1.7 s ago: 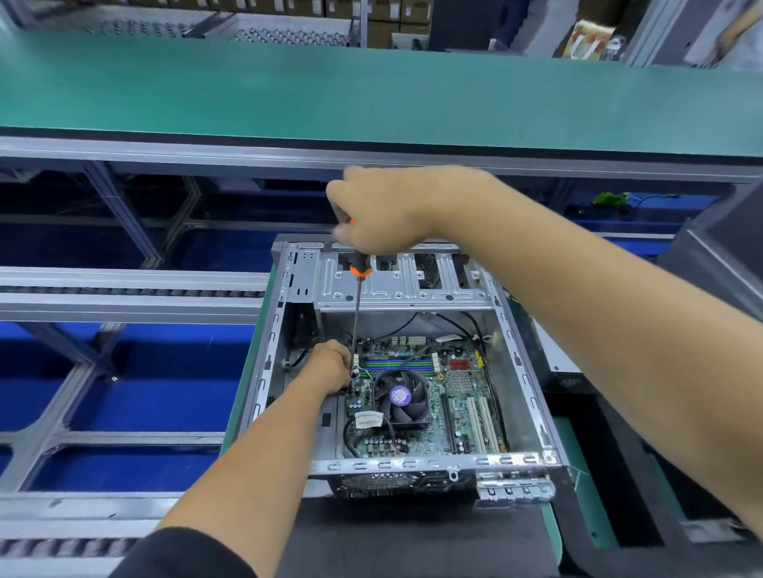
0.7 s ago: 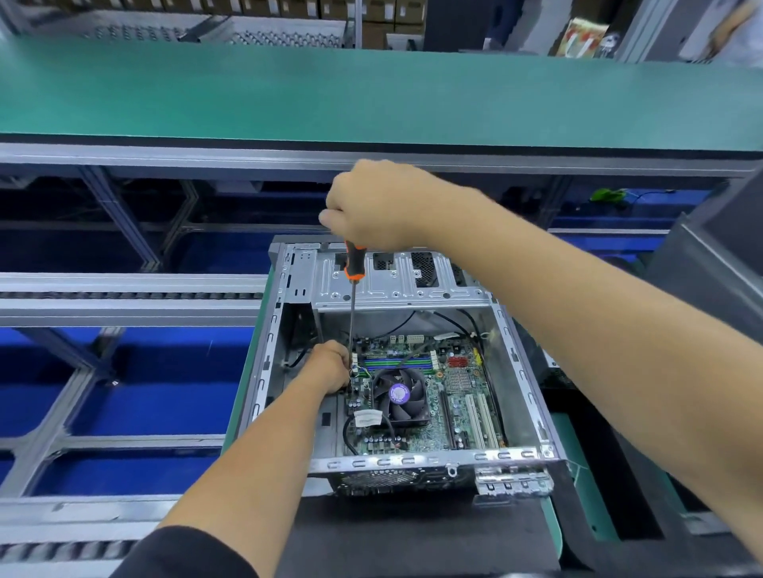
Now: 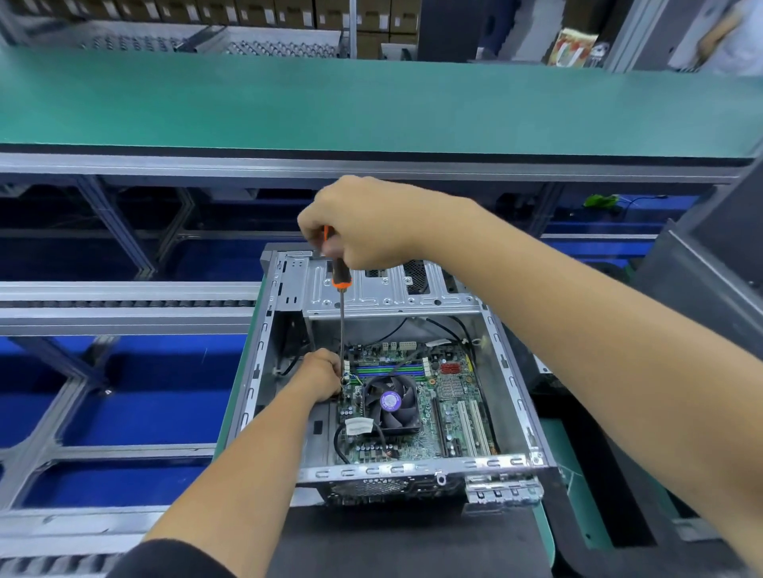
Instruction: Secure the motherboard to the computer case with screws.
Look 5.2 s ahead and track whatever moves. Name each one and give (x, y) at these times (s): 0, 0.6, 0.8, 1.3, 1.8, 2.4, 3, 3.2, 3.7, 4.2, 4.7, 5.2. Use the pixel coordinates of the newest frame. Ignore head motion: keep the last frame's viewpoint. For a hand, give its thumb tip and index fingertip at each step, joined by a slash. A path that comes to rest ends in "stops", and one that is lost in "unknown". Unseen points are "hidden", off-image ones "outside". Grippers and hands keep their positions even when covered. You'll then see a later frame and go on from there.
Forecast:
orange and black screwdriver: (342, 288) (349, 287) (353, 288) (351, 286) (350, 282) (349, 285) (359, 284) (353, 284) (352, 278) (354, 281) (322, 263) (393, 129)
left hand: (327, 374)/(340, 375) (323, 378)/(339, 378) (323, 374)/(339, 375) (325, 377)/(338, 375) (325, 376)/(338, 378) (333, 382)/(340, 377) (326, 378)/(339, 377) (329, 376)/(340, 375) (328, 376)/(339, 375) (328, 377)/(337, 375) (326, 374)/(336, 370) (396, 303)/(414, 310)
right hand: (336, 235)/(338, 244) (356, 243)/(340, 246) (322, 223)/(359, 232) (358, 240)/(345, 244) (339, 228)/(355, 238) (352, 241)/(341, 238) (336, 225)/(373, 226) (361, 237)/(350, 238) (335, 229)/(358, 229) (349, 236)/(356, 237) (299, 227)/(321, 227) (360, 44)/(397, 63)

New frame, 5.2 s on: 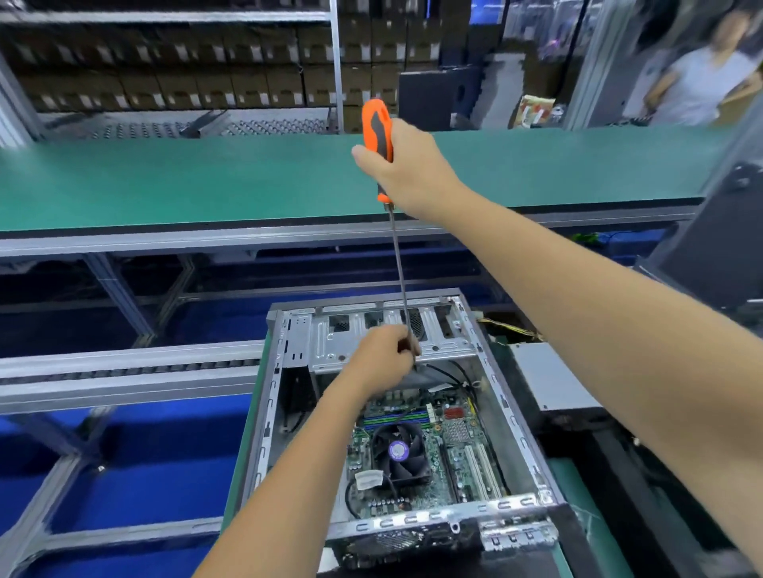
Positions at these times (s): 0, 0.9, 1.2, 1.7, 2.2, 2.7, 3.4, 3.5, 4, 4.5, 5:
orange and black screwdriver: (387, 203) (629, 363) (632, 393) (628, 397) (631, 399) (632, 402) (634, 406) (634, 407) (659, 344) (689, 224) (488, 230)
left hand: (401, 351)/(418, 357) (612, 455)/(620, 455) (591, 488)/(587, 488) (575, 494)/(573, 489) (570, 485)/(573, 485) (632, 558)/(622, 546) (615, 556)/(605, 547) (615, 549)/(608, 546) (615, 466)/(623, 465) (580, 341)/(592, 344) (404, 375)/(416, 375)
right hand: (357, 142)/(388, 155) (602, 324)/(628, 328) (607, 361)/(633, 362) (603, 364)/(630, 365) (605, 368)/(629, 367) (607, 371)/(633, 369) (610, 378)/(637, 379) (610, 378)/(637, 379) (639, 308)/(663, 311) (688, 173)/(728, 182) (484, 173)/(511, 187)

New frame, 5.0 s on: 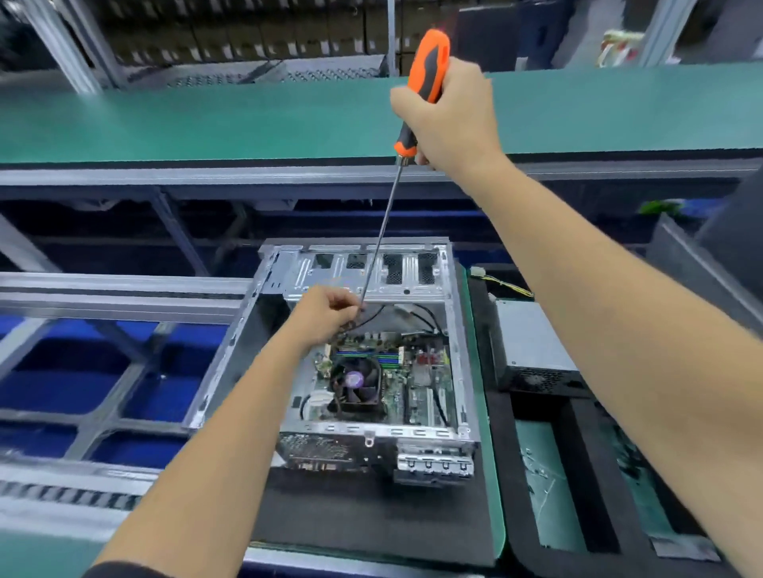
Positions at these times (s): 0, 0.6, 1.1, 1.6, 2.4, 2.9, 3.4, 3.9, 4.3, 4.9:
orange and black screwdriver: (404, 155) (307, 197) (317, 205) (316, 205) (318, 198) (317, 199) (316, 200) (315, 197) (341, 186) (419, 206)
left hand: (352, 310)/(363, 311) (306, 347)/(302, 348) (309, 350)/(304, 348) (317, 351)/(301, 349) (310, 347)/(304, 344) (314, 346)/(301, 345) (310, 351)/(305, 347) (310, 347)/(309, 339) (340, 345)/(342, 341) (406, 353)/(406, 343)
right hand: (399, 90)/(421, 105) (304, 150)/(315, 156) (313, 157)/(327, 163) (311, 157)/(324, 166) (312, 152)/(325, 161) (310, 152)/(322, 162) (310, 154)/(323, 164) (307, 150)/(321, 159) (334, 138)/(347, 146) (414, 159)/(432, 167)

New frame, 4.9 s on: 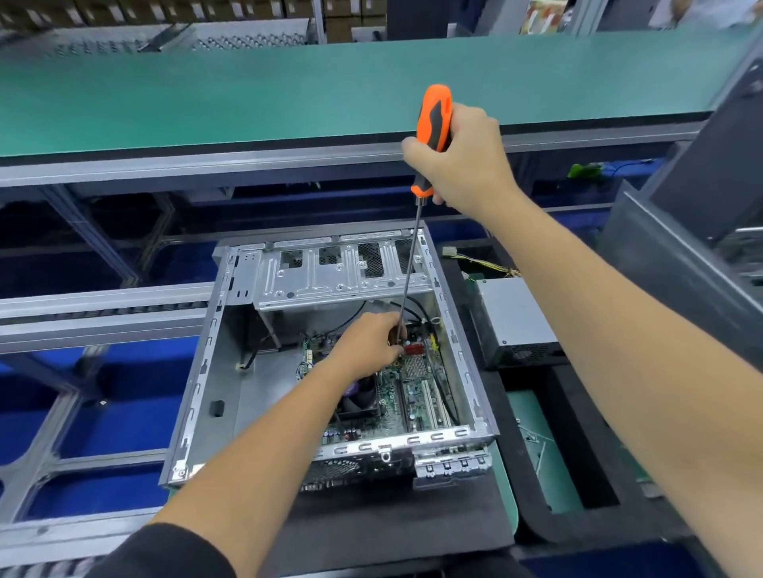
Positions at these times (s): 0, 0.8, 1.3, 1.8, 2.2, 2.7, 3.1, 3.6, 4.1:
orange and black screwdriver: (421, 194) (408, 244) (403, 247) (395, 253) stops
left hand: (403, 349)/(403, 338) (400, 331)/(399, 329) (400, 330)/(399, 329) (393, 331)/(398, 334) (396, 335)/(401, 338) (396, 334)/(396, 340) (390, 337)/(397, 332) (399, 343)/(400, 349) (395, 338)/(396, 344)
right hand: (411, 140)/(435, 149) (392, 199)/(415, 206) (385, 203)/(412, 208) (368, 207)/(380, 188) (385, 196)/(420, 199) (370, 196)/(406, 208) (374, 203)/(407, 205) (379, 205)/(413, 208) (399, 213)/(389, 216)

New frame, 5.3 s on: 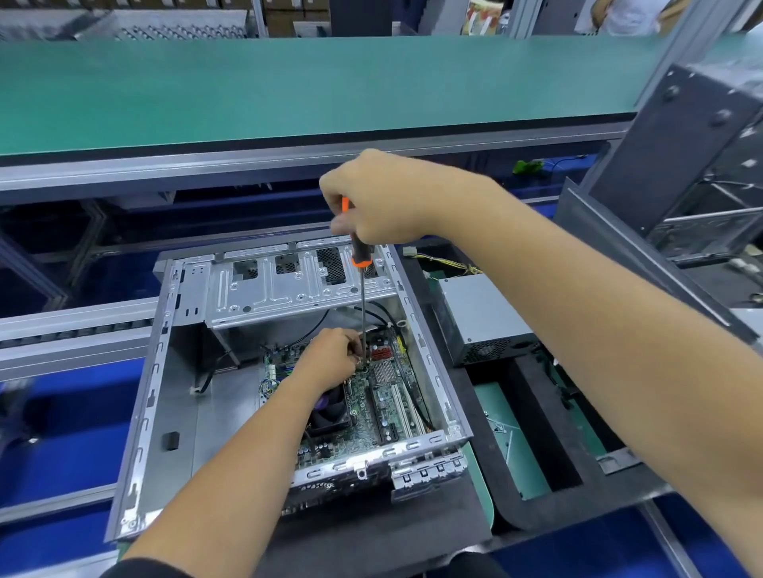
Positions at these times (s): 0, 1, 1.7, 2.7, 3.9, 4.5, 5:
orange and black screwdriver: (362, 266) (372, 265) (375, 269) (370, 269) (363, 265) (370, 152) (526, 175)
left hand: (349, 356)/(359, 360) (347, 358)/(358, 363) (354, 379)/(350, 381) (355, 377)/(360, 374) (369, 349)/(357, 350) (384, 282)/(378, 305) (525, 300)/(504, 317)
right hand: (337, 212)/(350, 215) (358, 215)/(374, 222) (349, 208)/(387, 215) (341, 211)/(373, 212) (339, 220)/(353, 203) (324, 64)/(365, 83) (513, 108)/(549, 116)

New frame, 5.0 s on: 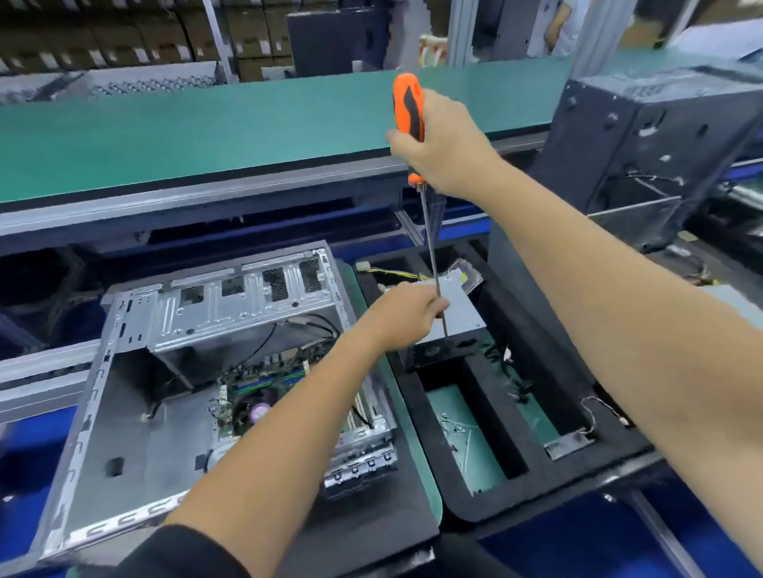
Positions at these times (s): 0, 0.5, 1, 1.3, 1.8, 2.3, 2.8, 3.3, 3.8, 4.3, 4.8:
orange and black screwdriver: (418, 184) (481, 280) (472, 323) (476, 324) (484, 321) (488, 322) (490, 321) (492, 318) (489, 315) (491, 317) (493, 309)
left hand: (444, 296)/(431, 316) (470, 398)/(475, 403) (460, 434)/(454, 416) (452, 423)/(454, 418) (449, 413)/(450, 406) (457, 418)/(458, 413) (456, 408)/(457, 394) (448, 417)/(452, 413) (447, 414)/(451, 413) (447, 415)/(453, 413) (477, 418)/(469, 413)
right hand: (391, 127)/(417, 131) (462, 244)/(481, 245) (450, 296)/(470, 295) (455, 298)/(476, 298) (464, 296)/(479, 296) (467, 296)/(484, 296) (470, 294)/(487, 293) (471, 291)/(488, 291) (469, 290)/(486, 290) (470, 291)/(486, 291) (472, 282)/(489, 281)

